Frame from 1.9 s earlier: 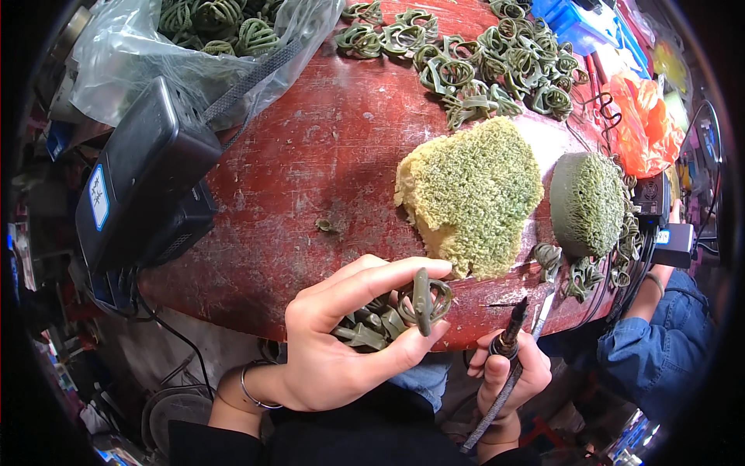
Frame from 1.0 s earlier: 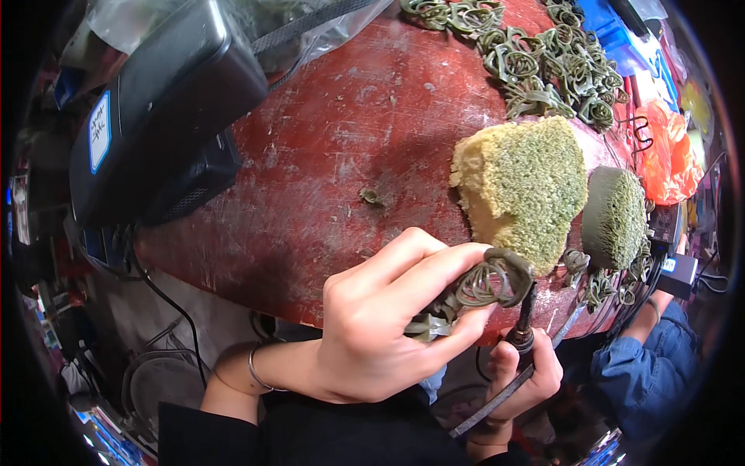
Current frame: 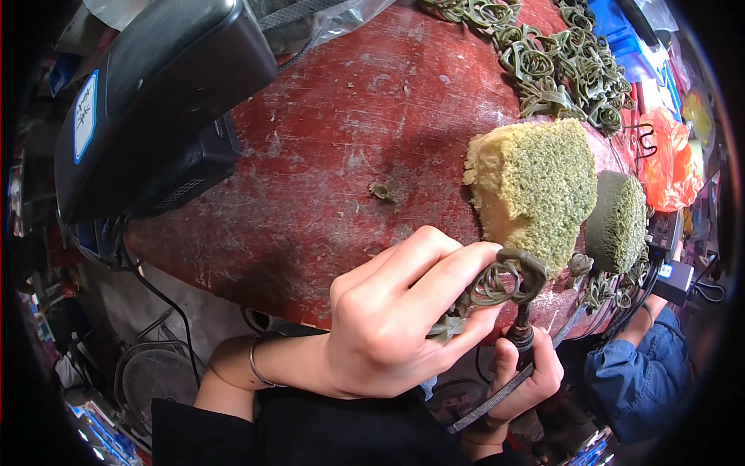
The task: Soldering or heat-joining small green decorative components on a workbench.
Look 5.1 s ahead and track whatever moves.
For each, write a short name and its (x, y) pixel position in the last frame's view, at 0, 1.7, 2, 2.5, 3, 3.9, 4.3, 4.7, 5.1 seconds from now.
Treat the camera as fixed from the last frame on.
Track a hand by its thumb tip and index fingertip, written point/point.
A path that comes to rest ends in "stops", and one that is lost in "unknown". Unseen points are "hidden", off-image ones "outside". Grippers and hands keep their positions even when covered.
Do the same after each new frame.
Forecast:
black soldering iron: (520, 330) (520, 333) (524, 334) (522, 335) (520, 335) (528, 334) (539, 334) (533, 333) (531, 334)
bunch of green wax rings: (498, 284) (507, 285) (508, 286) (511, 289) (514, 291) (512, 291) (478, 307) (468, 314) (479, 317)
left hand: (474, 297)/(485, 248) (465, 298)/(492, 245) (464, 296)/(493, 245) (457, 301)/(499, 248) (454, 303)/(498, 249) (461, 301)/(496, 249) (478, 331)/(496, 268) (492, 354)/(501, 285) (472, 335)/(493, 274)
right hand: (486, 336)/(515, 327) (487, 340)/(514, 329) (488, 344)/(515, 331) (485, 344)/(516, 330) (485, 342)/(515, 330) (495, 341)/(514, 332) (522, 342)/(514, 333) (507, 346)/(512, 334) (507, 348)/(510, 335)

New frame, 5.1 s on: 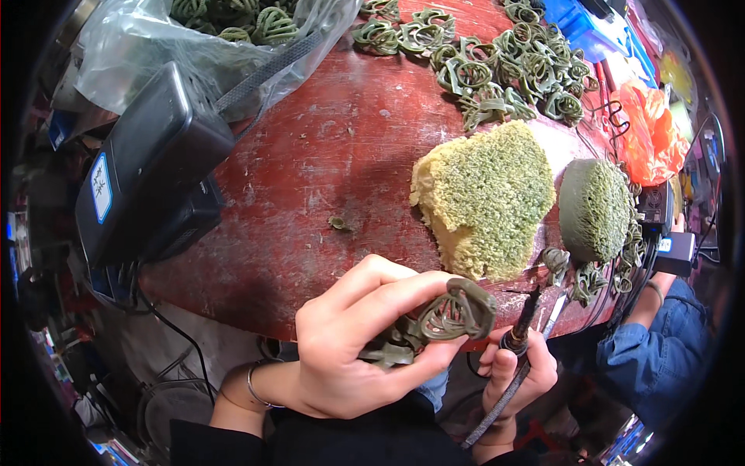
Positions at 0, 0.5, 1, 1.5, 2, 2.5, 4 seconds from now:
black soldering iron: (518, 333) (523, 326) (514, 312) (507, 312) (516, 315) (520, 315) (511, 332)
bunch of green wax rings: (440, 320) (450, 299) outside hidden hidden hidden hidden
left hand: (440, 338)/(444, 279) (432, 315)/(441, 252) outside outside (436, 71)/(437, 48) (409, 195)/(423, 153) (432, 324)/(431, 284)
right hand: (491, 349)/(499, 336) (504, 344)/(502, 331) (510, 333)/(495, 320) (500, 330)/(493, 321) (502, 335)/(495, 322) (512, 339)/(499, 319) (482, 345)/(497, 328)

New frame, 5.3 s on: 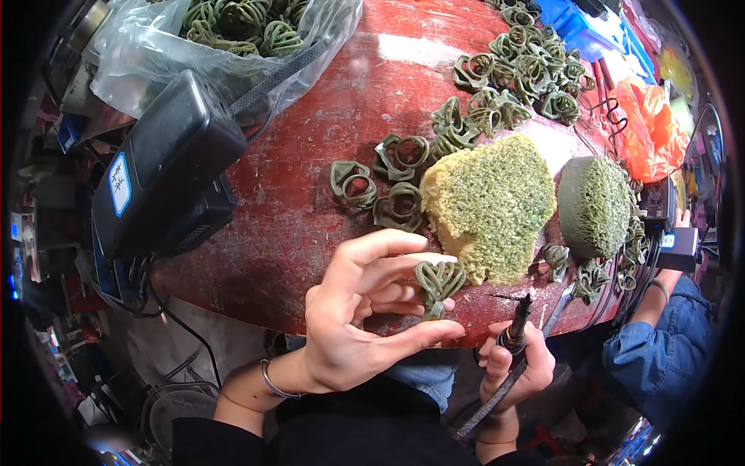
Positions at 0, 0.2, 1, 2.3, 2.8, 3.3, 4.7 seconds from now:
black soldering iron: (513, 333) (514, 333) (533, 354) (540, 357) (506, 343) (489, 339) (488, 339)
green openwork wax ring: (439, 285) (440, 283) (454, 322) (469, 345) (437, 302) (427, 303) (423, 297)
left hand: (441, 326)/(407, 252) (442, 321)/(426, 245) (445, 331)/(471, 270) (452, 377)/(467, 304) (437, 327)/(430, 260) (438, 329)/(428, 258) (435, 323)/(417, 250)

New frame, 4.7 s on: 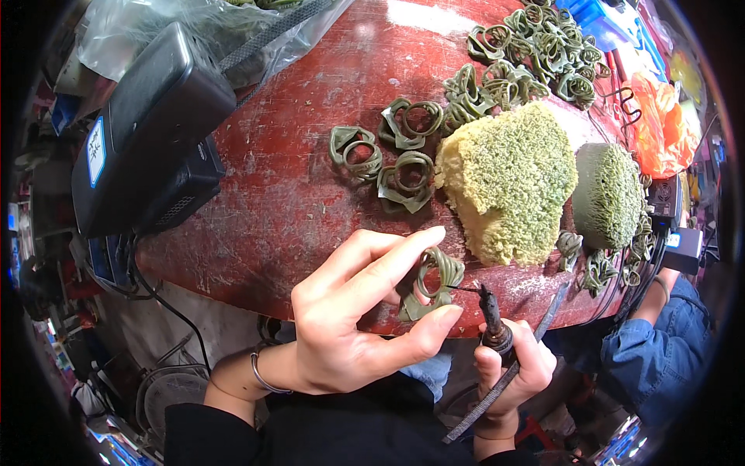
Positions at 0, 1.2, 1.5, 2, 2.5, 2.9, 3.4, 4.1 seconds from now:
black soldering iron: (495, 330) (517, 332) (508, 332) (498, 329) stops
green openwork wax ring: (432, 283) (438, 265) (436, 268) (435, 269) (435, 268) (435, 269) (435, 267) hidden
left hand: (443, 312)/(426, 230) (419, 286)/(421, 225) (409, 287)/(406, 256) (402, 290)/(405, 263) stops
right hand: (459, 345)/(488, 326) (481, 345)/(508, 322) (468, 345)/(501, 322) (462, 340)/(501, 317) stops

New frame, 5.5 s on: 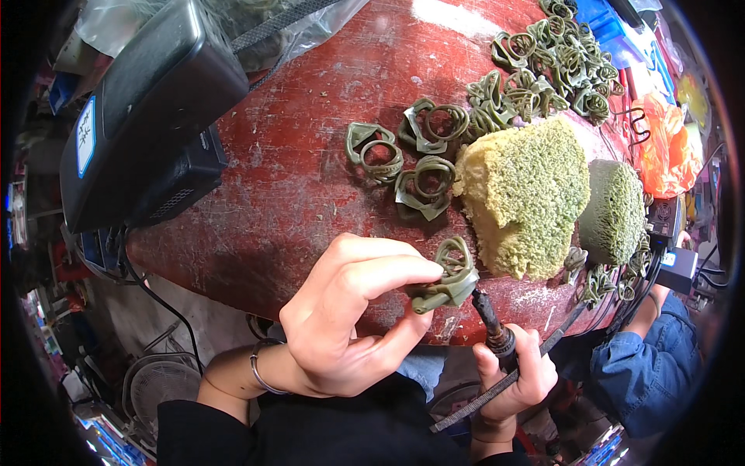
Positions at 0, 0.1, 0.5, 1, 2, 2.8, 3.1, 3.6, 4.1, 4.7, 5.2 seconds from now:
black soldering iron: (496, 333) (496, 333) (537, 332) (543, 328) (494, 333) (498, 337) (497, 334) (504, 338) (527, 341) (542, 355) (547, 347)
green openwork wax ring: (448, 276) (448, 276) (448, 274) (448, 273) (448, 273) (451, 275) (450, 275) (450, 275) (452, 277) (481, 317) (488, 322)
left hand: (420, 304)/(426, 263) (420, 304)/(427, 263) (419, 293)/(419, 266) (417, 293)/(412, 265) (426, 299)/(419, 260) (421, 301)/(418, 262) unknown

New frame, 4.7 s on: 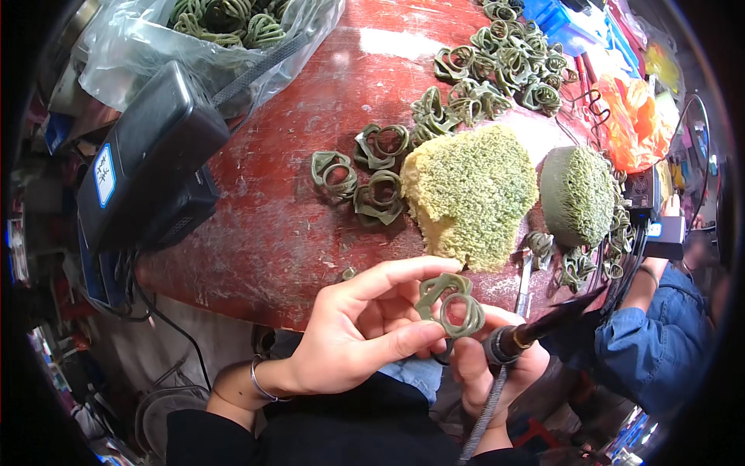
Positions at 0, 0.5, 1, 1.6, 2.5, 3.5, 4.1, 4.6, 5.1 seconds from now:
black soldering iron: (518, 338) (523, 330) (522, 332) (533, 322) (511, 333) (511, 343) (555, 346) (558, 354) (557, 347)
green openwork wax ring: (449, 306) (457, 311) (458, 320) (448, 310) (447, 323) (447, 312) (474, 328) (482, 334) (482, 328)
left hand: (440, 333)/(440, 263) (444, 335)/(461, 265) (445, 359)/(451, 285) (425, 305)/(449, 270) (435, 319)/(465, 276) (454, 329)/(450, 285) (443, 342)/(463, 281) (447, 347)/(459, 287) (444, 345)/(456, 281)
right hand: (441, 348)/(457, 308) (455, 338)/(467, 315) (454, 341)/(464, 313) (474, 326)/(478, 305) (445, 342)/(456, 318) (424, 365)/(455, 313) (487, 348)/(490, 328) (504, 359)/(508, 330) (505, 355)/(502, 321)

